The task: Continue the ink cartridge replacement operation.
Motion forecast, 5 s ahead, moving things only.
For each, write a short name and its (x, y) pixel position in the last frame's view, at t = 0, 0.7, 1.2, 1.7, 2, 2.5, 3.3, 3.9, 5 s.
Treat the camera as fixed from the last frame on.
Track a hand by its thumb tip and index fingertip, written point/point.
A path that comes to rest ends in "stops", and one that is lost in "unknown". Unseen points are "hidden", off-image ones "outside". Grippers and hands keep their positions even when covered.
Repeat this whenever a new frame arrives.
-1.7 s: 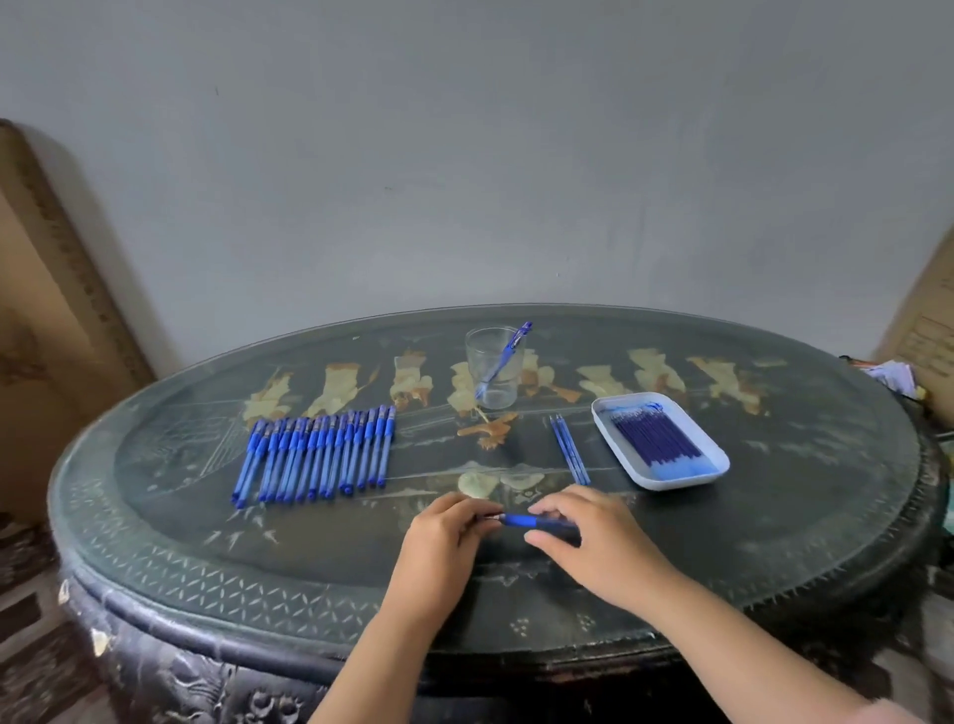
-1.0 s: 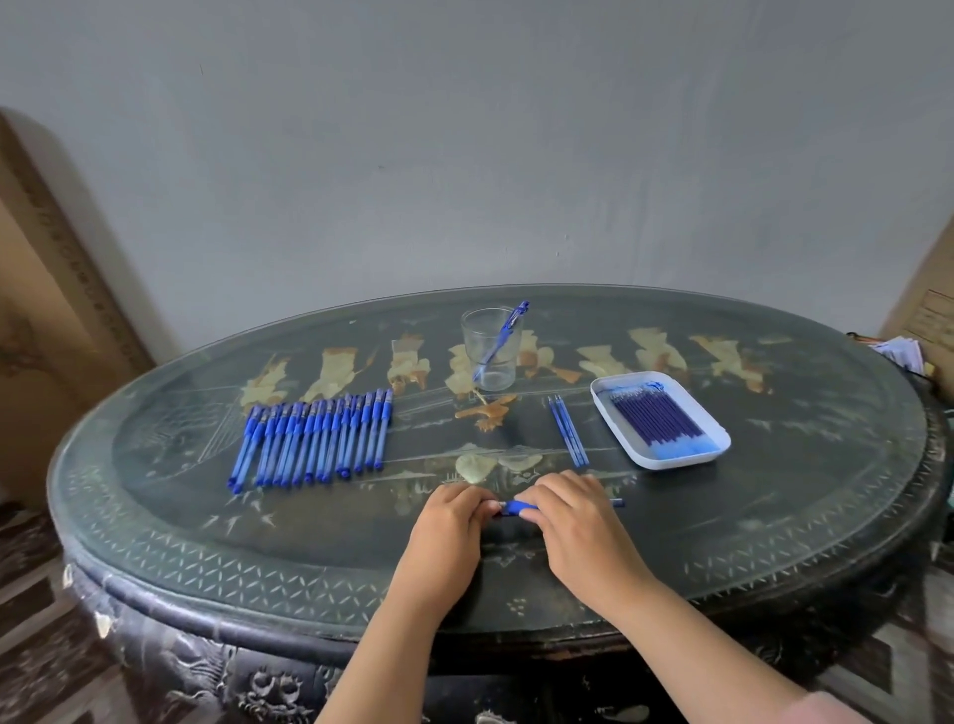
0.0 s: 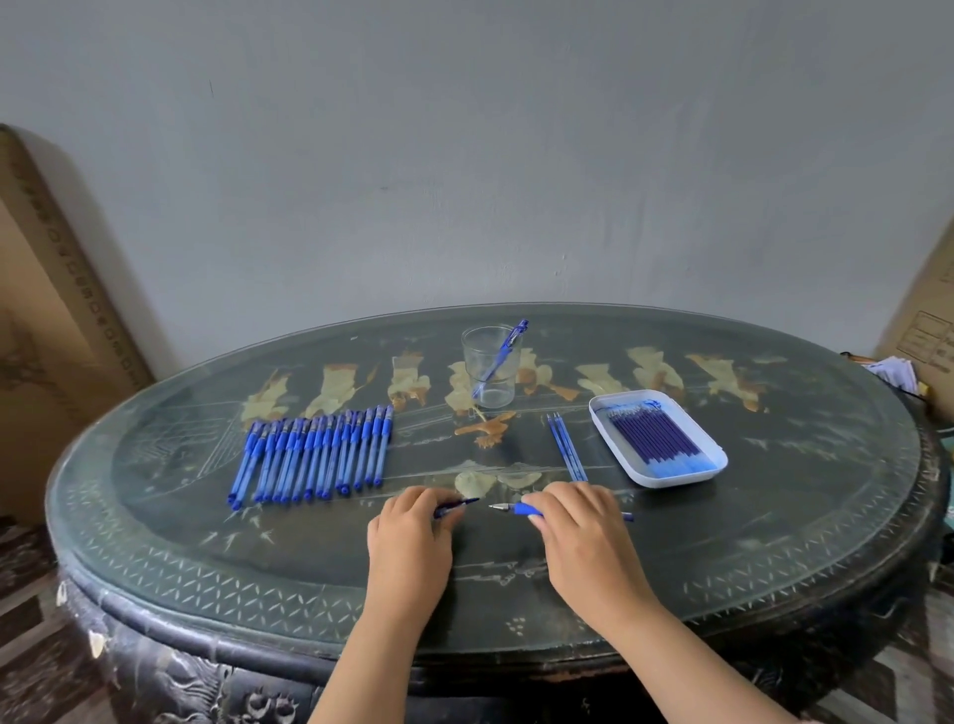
blue gel pen barrel: (558, 512) (544, 517) (544, 519) (545, 518) (545, 518) (546, 515) (548, 514) (547, 508) (482, 475)
metal pen tip cone: (498, 506) (489, 520) (487, 518) (487, 519) (486, 520) (449, 508) (460, 518) hidden hidden
left hand: (456, 511)/(457, 498) (490, 530)/(492, 527) (495, 529)/(496, 511) (505, 525)/(490, 497) (491, 521)/(491, 528) (447, 512)/(455, 501) (461, 535)/(466, 520) (461, 530)/(460, 503) (473, 520)/(471, 506)
right hand: (537, 520)/(527, 512) (523, 525)/(517, 522) (523, 526)/(516, 520) (524, 528)/(516, 521) (523, 529)/(516, 521) (529, 524)/(520, 515) (528, 523)/(523, 514) (535, 512)/(528, 504) (593, 315)/(581, 317)

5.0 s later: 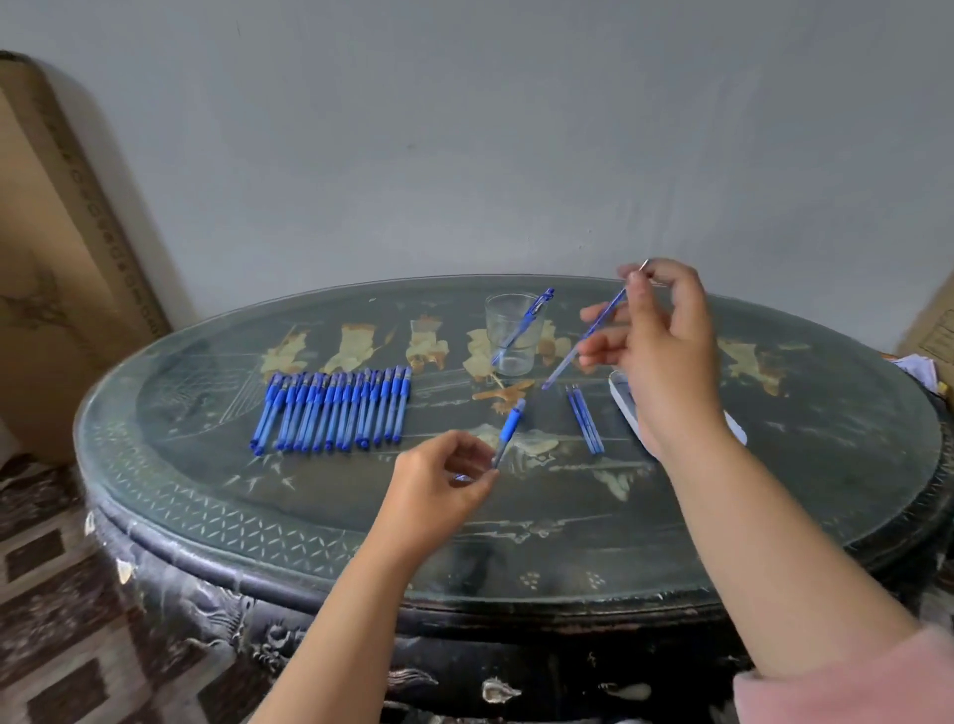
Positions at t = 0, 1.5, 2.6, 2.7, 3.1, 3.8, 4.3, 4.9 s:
blue gel pen barrel: (505, 436) (433, 405) (434, 402) (432, 402) (416, 407) (422, 424) stops
used pale blue ink cartridge: (595, 325) (570, 421) stops
full dark blue ink cartridge: hidden hidden (651, 395) (647, 388) (534, 346) (451, 322) (418, 379) hidden
left hand: (493, 479)/(493, 465) (437, 425)/(428, 417) (441, 428)/(431, 418) (439, 426)/(429, 415) (418, 436)/(415, 423) (417, 452)/(419, 437) stops
right hand: (635, 280)/(623, 280) (568, 401)/(571, 395) (659, 412)/(663, 426) (663, 401)/(661, 417) (531, 359)/(525, 350) (448, 332)/(441, 326) (426, 390)/(425, 383) (480, 482)/(486, 488)

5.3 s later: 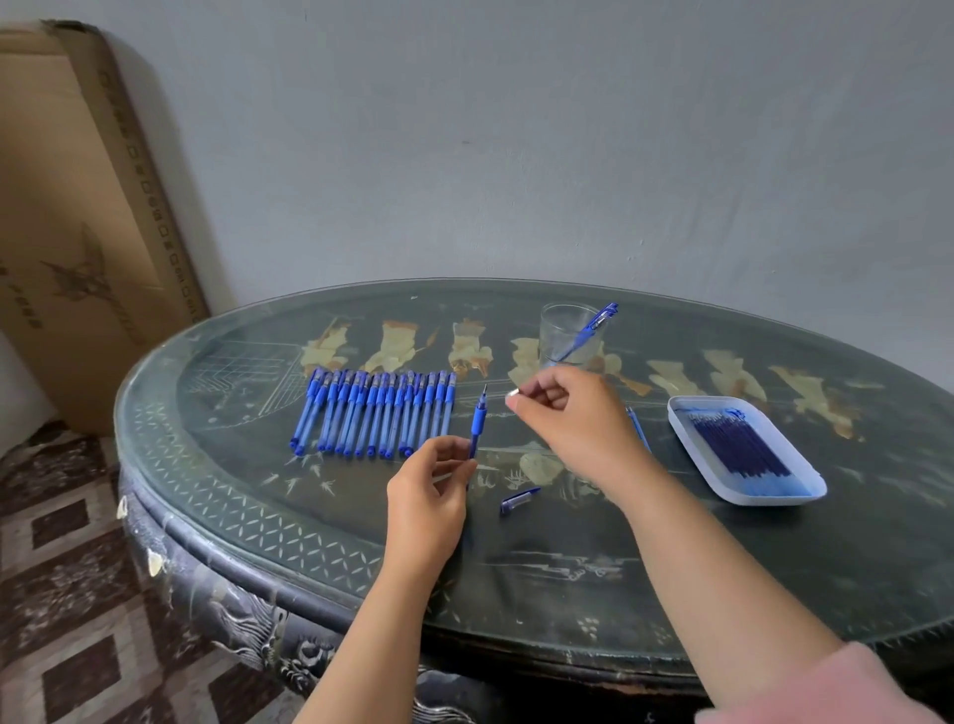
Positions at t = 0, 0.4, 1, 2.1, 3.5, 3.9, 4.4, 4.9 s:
clear pen cap with blue clip: (519, 500) (519, 500) (519, 500) (519, 500) (519, 500) (519, 504) (535, 375) (488, 386)
metal pen tip cone: (513, 394) (496, 394) (494, 396) (490, 398) (481, 398) (472, 394) (485, 394) hidden
right hand: (509, 401)/(515, 402) (494, 397)/(501, 400) (483, 399)/(502, 410) (482, 400)/(492, 400) (477, 402)/(479, 406) (515, 512)/(501, 491) (516, 381)/(532, 366) (472, 400)/(484, 384)

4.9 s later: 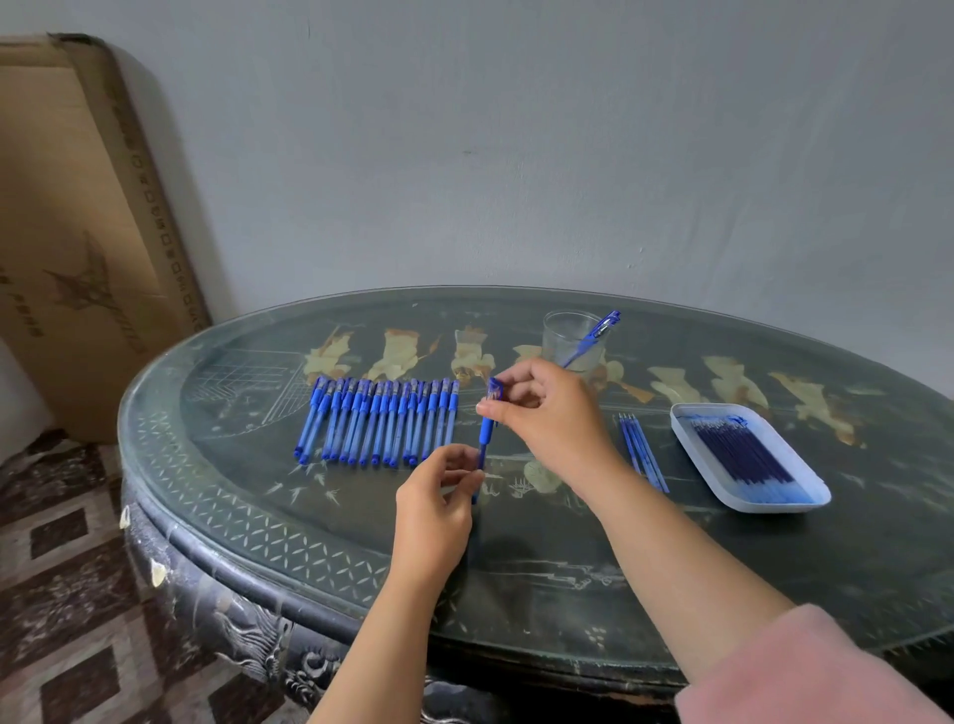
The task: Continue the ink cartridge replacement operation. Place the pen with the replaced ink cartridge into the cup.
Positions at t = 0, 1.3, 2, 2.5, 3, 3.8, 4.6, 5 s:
blue gel pen barrel: (483, 442) (600, 308) (573, 347) (558, 346) stops
clear pen cap with blue clip: (493, 394) (640, 292) (579, 313) (548, 314) stops
blue gel pen barrel: (450, 418) (450, 418) (450, 418) (448, 420) (460, 416) (584, 501) (611, 532) (632, 520)
clear pen cap with blue clip: hidden (448, 388) (448, 388) (448, 388) (453, 388) (535, 478) (549, 520) (526, 500)
left hand: (479, 478)/(482, 463) (316, 409)/(319, 400) (310, 410)/(312, 404) (309, 409)/(313, 404) (308, 410)/(312, 404) (528, 496)/(545, 470) (549, 523)/(552, 523) (517, 511)/(520, 497)
right hand: (477, 409)/(490, 393) (626, 297)/(640, 296) (582, 322)/(605, 321) (446, 416)/(451, 438) (461, 417)/(467, 433) (612, 519)/(602, 520) (596, 539)/(589, 532) (609, 527)/(604, 516)

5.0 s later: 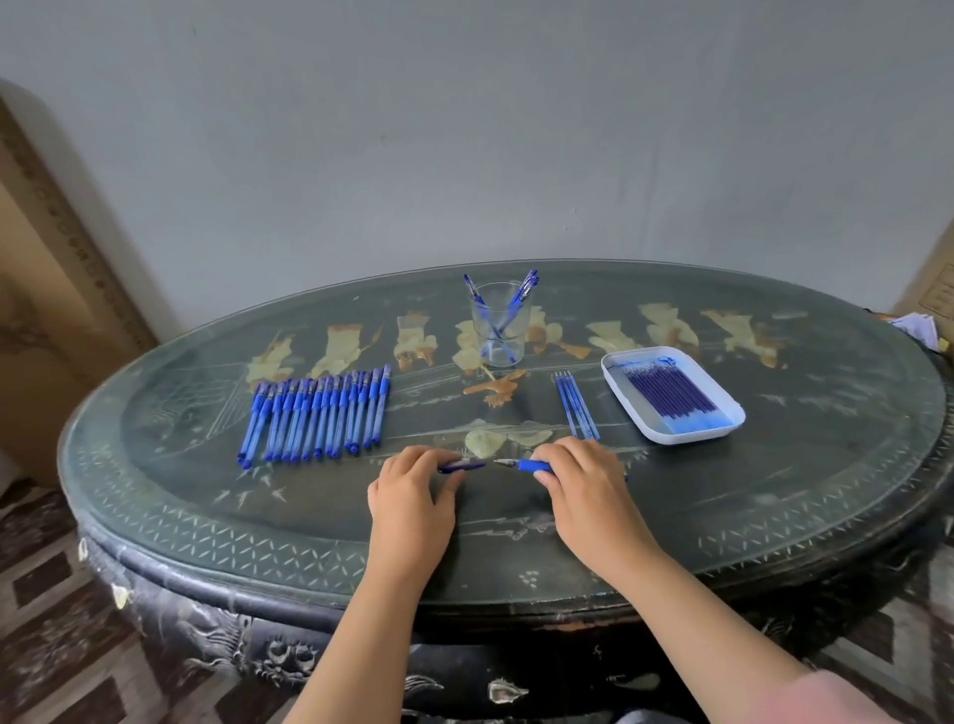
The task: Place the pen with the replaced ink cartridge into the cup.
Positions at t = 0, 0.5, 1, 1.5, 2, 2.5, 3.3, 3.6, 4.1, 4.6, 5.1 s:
blue gel pen barrel: (560, 469) (547, 476) (548, 479) (544, 479) (541, 478) (545, 475) (548, 475) (538, 456) (493, 489) (470, 475) (391, 402)
metal pen tip cone: (504, 463) (490, 477) (491, 478) (485, 479) (474, 475) (435, 470) (432, 481) stops
used pale blue ink cartridge: hidden hidden hidden hidden hidden hidden hidden hidden (500, 413) (566, 324) (566, 395)
left hand: (455, 479)/(456, 466) (484, 490)/(485, 455) (491, 477)/(486, 464) (489, 478)/(489, 490) (476, 469)/(480, 496) (432, 480)/(432, 477) (429, 491)/(434, 482) (434, 486)/(419, 459) (506, 525)/(495, 510) (475, 518)/(468, 502) (410, 424)/(403, 419)
right hand: (543, 480)/(535, 470) (532, 487)/(522, 478) (527, 487)/(519, 478) (524, 487)/(518, 478) (527, 484)/(520, 480) (529, 484)/(522, 478) (533, 479)/(526, 474) (521, 457)/(518, 449) (498, 419)/(490, 414) (607, 282)/(595, 266) (565, 374)/(569, 371)

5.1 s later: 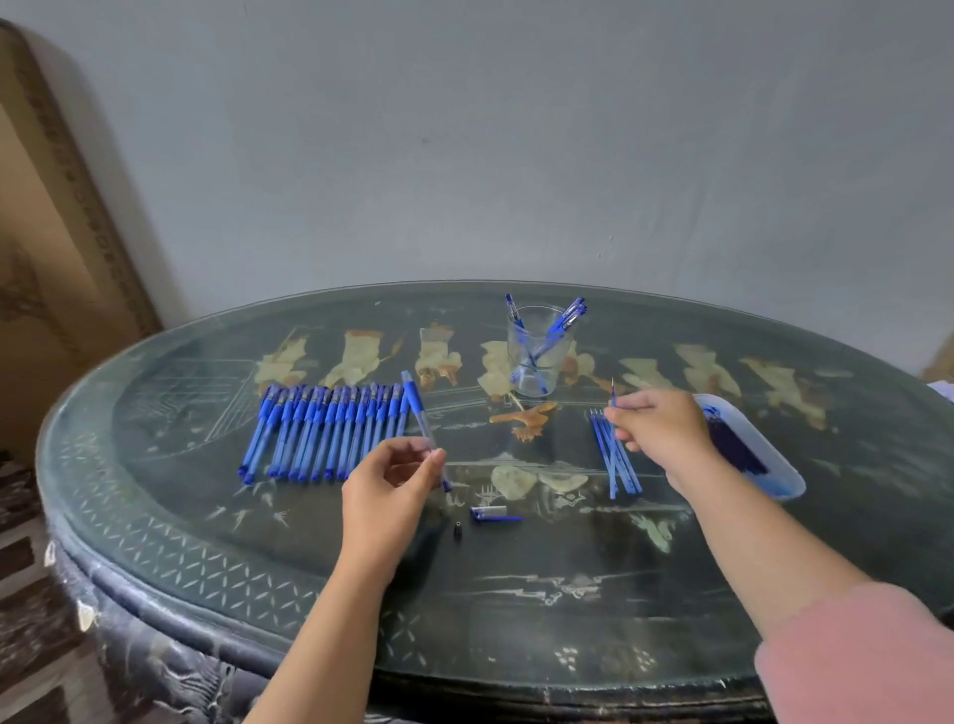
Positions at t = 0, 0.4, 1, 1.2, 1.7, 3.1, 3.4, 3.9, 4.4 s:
blue gel pen barrel: (425, 430) (430, 431) (430, 430) (426, 429) (432, 437) (436, 458) (436, 459) (429, 459) (426, 455)
used pale blue ink cartridge: (613, 440) (598, 453) (589, 450) stops
full dark blue ink cartridge: hidden hidden hidden hidden hidden (487, 327) (467, 331) (438, 369) hidden
left hand: (440, 455)/(432, 449) (441, 458)/(433, 453) (442, 459)/(434, 453) (440, 459)/(431, 453) (443, 465)/(434, 461) (425, 495)/(431, 476) stops
right hand: (608, 416)/(611, 412) (585, 434)/(596, 423) (545, 433)/(545, 428) (482, 508)/(481, 506) (711, 464)/(695, 475) (462, 373)/(465, 364) (451, 386)/(450, 377) (433, 422)/(429, 415) (455, 524)/(453, 522)

